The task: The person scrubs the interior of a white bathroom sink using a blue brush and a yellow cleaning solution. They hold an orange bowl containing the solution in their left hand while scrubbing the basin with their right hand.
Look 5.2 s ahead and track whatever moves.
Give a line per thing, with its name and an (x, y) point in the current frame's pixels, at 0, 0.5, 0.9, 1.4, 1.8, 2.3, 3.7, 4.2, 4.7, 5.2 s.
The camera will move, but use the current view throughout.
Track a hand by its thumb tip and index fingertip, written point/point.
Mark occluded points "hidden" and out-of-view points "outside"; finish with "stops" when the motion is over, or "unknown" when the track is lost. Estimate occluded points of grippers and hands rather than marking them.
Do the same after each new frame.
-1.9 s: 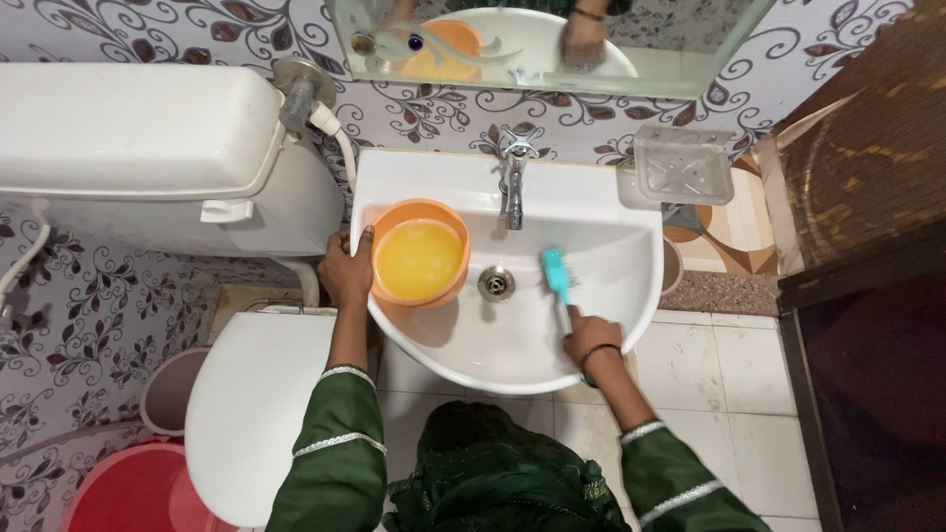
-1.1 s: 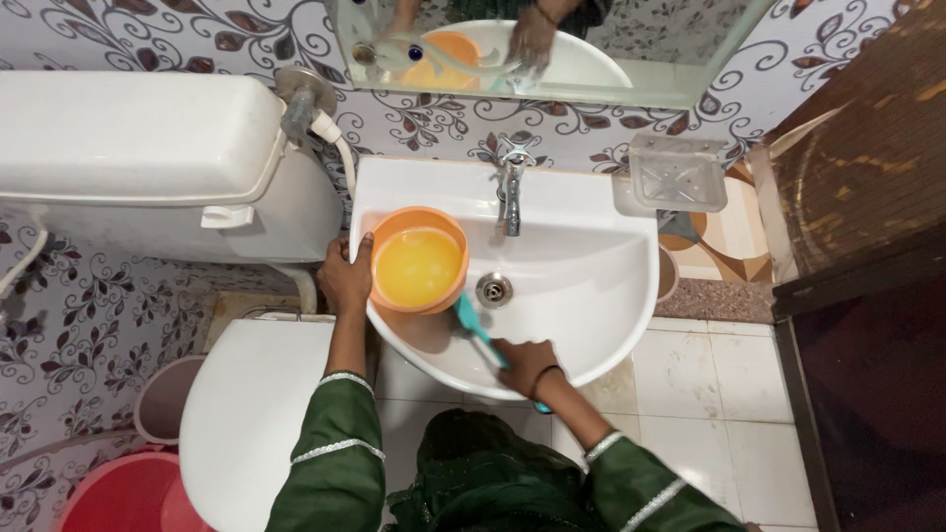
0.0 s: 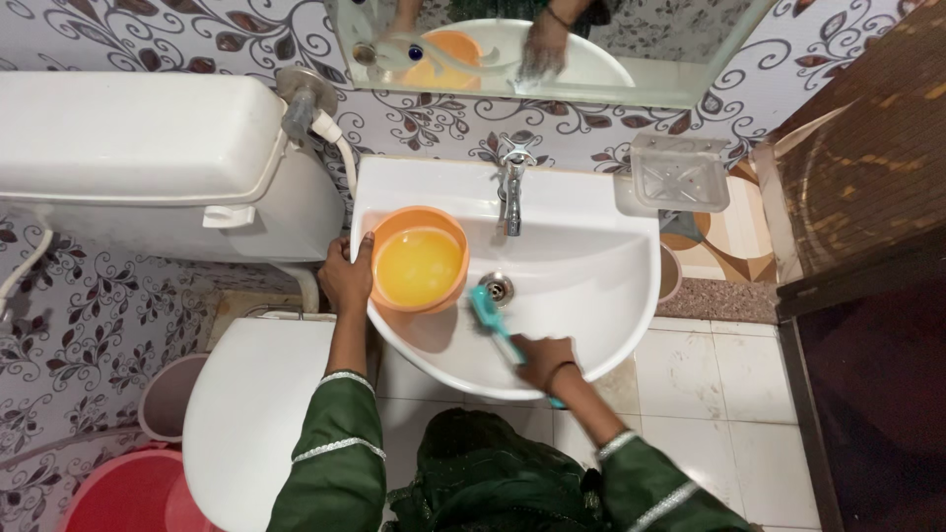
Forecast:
orange plastic bowl with handle: (418, 260) (419, 260) (420, 258) (420, 258) (422, 255) (420, 253) (424, 254) (423, 258) (429, 268) (433, 240)
blue scrub brush: (503, 337) (490, 339) (487, 339) (492, 327) (567, 300) (565, 302) (499, 331) (494, 334) (498, 327) (509, 301)
left hand: (369, 235)/(350, 243) (369, 236)/(351, 241) (371, 234)/(352, 242) (372, 235)/(353, 242) (373, 232)/(351, 237) (373, 229)/(352, 236) (376, 230)/(354, 235) (375, 230)/(355, 238) (374, 238)/(347, 235) (374, 219)/(351, 209)
right hand: (523, 369)/(515, 338) (511, 374)/(503, 343) (502, 363)/(498, 332) (505, 357)/(500, 326) (575, 340)/(574, 309) (572, 343)/(571, 311) (521, 366)/(513, 335) (511, 362)/(505, 334) (504, 350)/(501, 322) (516, 322)/(512, 292)

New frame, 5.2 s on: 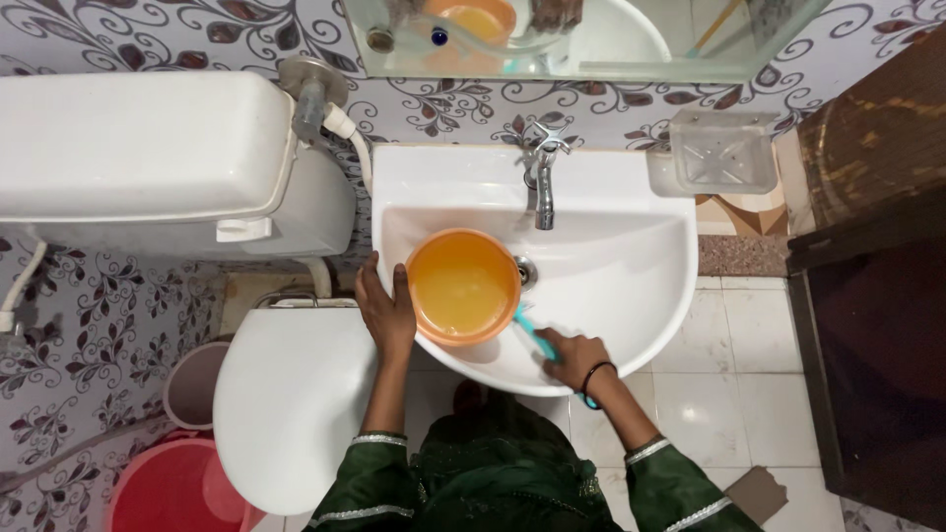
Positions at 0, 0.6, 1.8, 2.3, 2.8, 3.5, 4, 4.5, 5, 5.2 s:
orange plastic bowl with handle: (461, 287) (461, 287) (481, 336) (483, 322) (482, 318) stops
blue scrub brush: (538, 341) (627, 273) (548, 388) (557, 376) (562, 364) (600, 333) (582, 359) (560, 359) (551, 363) (562, 365)
left hand: (400, 268)/(375, 255) (574, 372)/(578, 310) (431, 313)/(436, 283) (427, 296)/(441, 271) (434, 289)/(439, 269) (432, 289)/(436, 270) (432, 290)/(435, 270) (434, 288)/(441, 263) stops
right hand: (546, 364)/(540, 332) (626, 316)/(636, 285) (542, 404)/(546, 372) (560, 401)/(559, 366) (567, 394)/(569, 361) (606, 377)/(611, 347) (601, 386)/(594, 362) (576, 387)/(572, 361) (563, 390)/(560, 362) (579, 395)/(574, 366)

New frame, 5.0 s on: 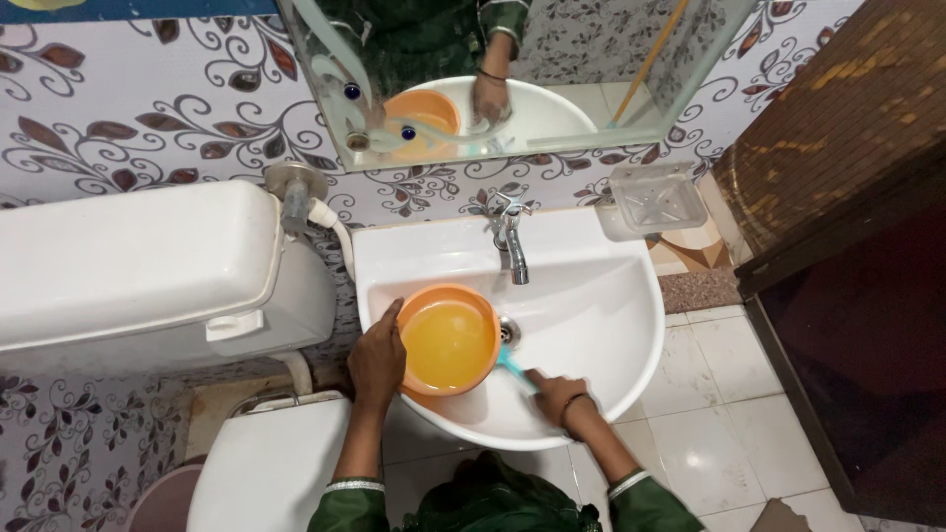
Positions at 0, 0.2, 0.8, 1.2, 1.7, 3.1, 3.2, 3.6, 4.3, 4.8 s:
blue scrub brush: (520, 375) (530, 375) (567, 354) (540, 374) (540, 368) (508, 394) (553, 373) (530, 390) (559, 392) (542, 409)
right hand: (536, 399)/(528, 373) (551, 400)/(542, 374) (589, 388)/(573, 359) (563, 397)/(550, 374) (561, 393)/(547, 372) (524, 417)/(510, 388) (572, 408)/(559, 375) (554, 418)/(536, 386) (580, 433)/(566, 395) (578, 438)/(560, 407)

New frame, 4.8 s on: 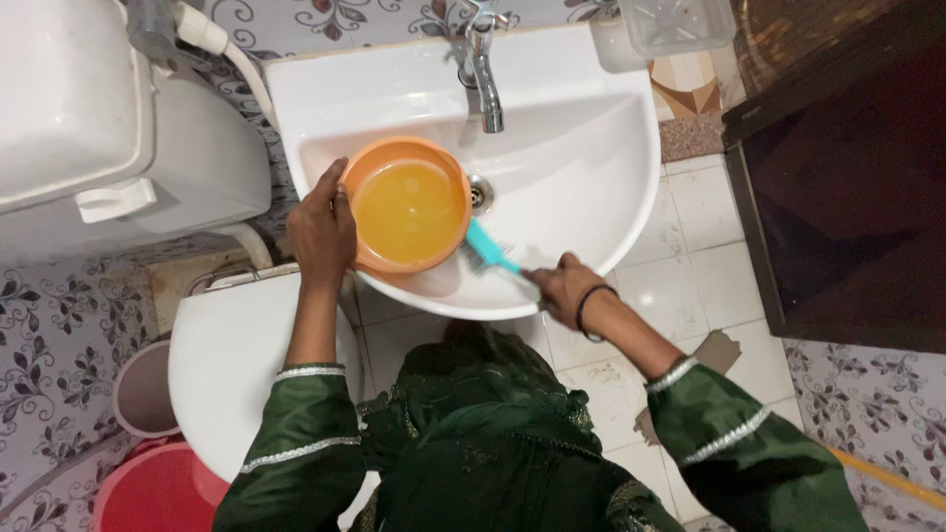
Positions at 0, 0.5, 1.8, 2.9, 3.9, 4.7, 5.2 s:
blue scrub brush: (514, 270) (515, 244) (467, 255) (524, 229) (544, 210) (465, 254) (467, 245)
right hand: (552, 298)/(534, 268) (536, 267)/(525, 243) (472, 280)/(461, 244) (543, 265)/(529, 230) (552, 251)/(549, 214) (476, 275)/(466, 239) (473, 264)/(456, 227)

